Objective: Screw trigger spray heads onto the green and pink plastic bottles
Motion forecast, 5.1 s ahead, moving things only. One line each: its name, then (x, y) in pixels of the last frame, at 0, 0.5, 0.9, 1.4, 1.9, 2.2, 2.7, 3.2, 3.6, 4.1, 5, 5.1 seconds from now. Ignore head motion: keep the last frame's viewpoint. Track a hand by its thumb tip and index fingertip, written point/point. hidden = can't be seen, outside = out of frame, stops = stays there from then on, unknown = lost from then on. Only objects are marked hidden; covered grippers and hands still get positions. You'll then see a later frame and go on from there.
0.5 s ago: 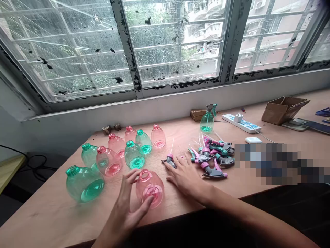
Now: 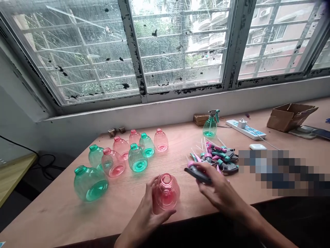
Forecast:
pink plastic bottle: (166, 192) (164, 189) (168, 191) (173, 189) (174, 192) (175, 191) (175, 188) stops
pink and grey trigger spray head: (199, 174) (202, 178) (204, 181) (209, 186) (209, 186) (209, 184) stops
left hand: (173, 209)/(161, 177) (166, 199)/(156, 175) (173, 214)/(160, 175) (171, 197)/(160, 172) (178, 212)/(159, 171) (172, 206)/(158, 171) (170, 202)/(158, 172) (173, 206)/(158, 171) (173, 206)/(156, 172) (168, 199)/(160, 172) (173, 206)/(158, 171) (172, 205)/(159, 171)

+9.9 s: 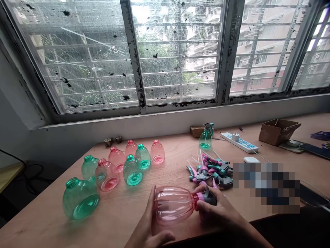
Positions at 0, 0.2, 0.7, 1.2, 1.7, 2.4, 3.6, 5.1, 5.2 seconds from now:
left hand: (170, 231)/(154, 186) (167, 224)/(156, 187) (167, 229)/(153, 186) (169, 231)/(155, 187) (170, 232)/(154, 186) (169, 232)/(156, 186) (169, 228)/(156, 186) stops

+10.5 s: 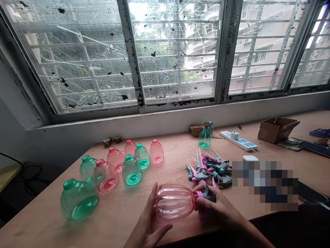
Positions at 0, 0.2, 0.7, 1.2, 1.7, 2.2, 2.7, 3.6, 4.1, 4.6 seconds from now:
left hand: (168, 223)/(156, 185) (168, 226)/(155, 185) (168, 225)/(155, 186) (167, 225)/(156, 186) (163, 218)/(156, 185) (168, 223)/(156, 186) (168, 223)/(156, 185) (170, 230)/(158, 187) (170, 229)/(158, 188) (172, 227)/(159, 190)
right hand: (196, 198)/(195, 195) (197, 199)/(196, 196) (197, 199)/(195, 195) (197, 199)/(196, 195) (197, 196)/(199, 195) (197, 198)/(199, 195) (197, 196)/(198, 195) (197, 198)/(197, 196) (198, 191)/(196, 196) (199, 188)/(197, 195)

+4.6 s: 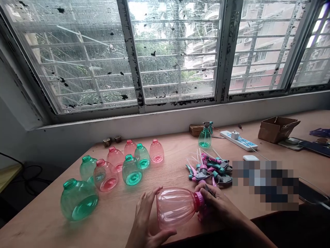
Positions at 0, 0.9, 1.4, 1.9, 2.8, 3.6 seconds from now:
pink plastic bottle: (176, 207) (204, 160) (216, 141) stops
pink and grey trigger spray head: (207, 196) (219, 145) (223, 128) (220, 127) stops
green plastic bottle: (132, 170) (132, 170) (132, 170) (132, 170) (133, 176) (165, 207)
left hand: (172, 227)/(159, 190) (166, 218)/(159, 188) (168, 221)/(162, 190) (169, 223)/(163, 191) (167, 219)/(164, 192) (172, 224)/(155, 190)

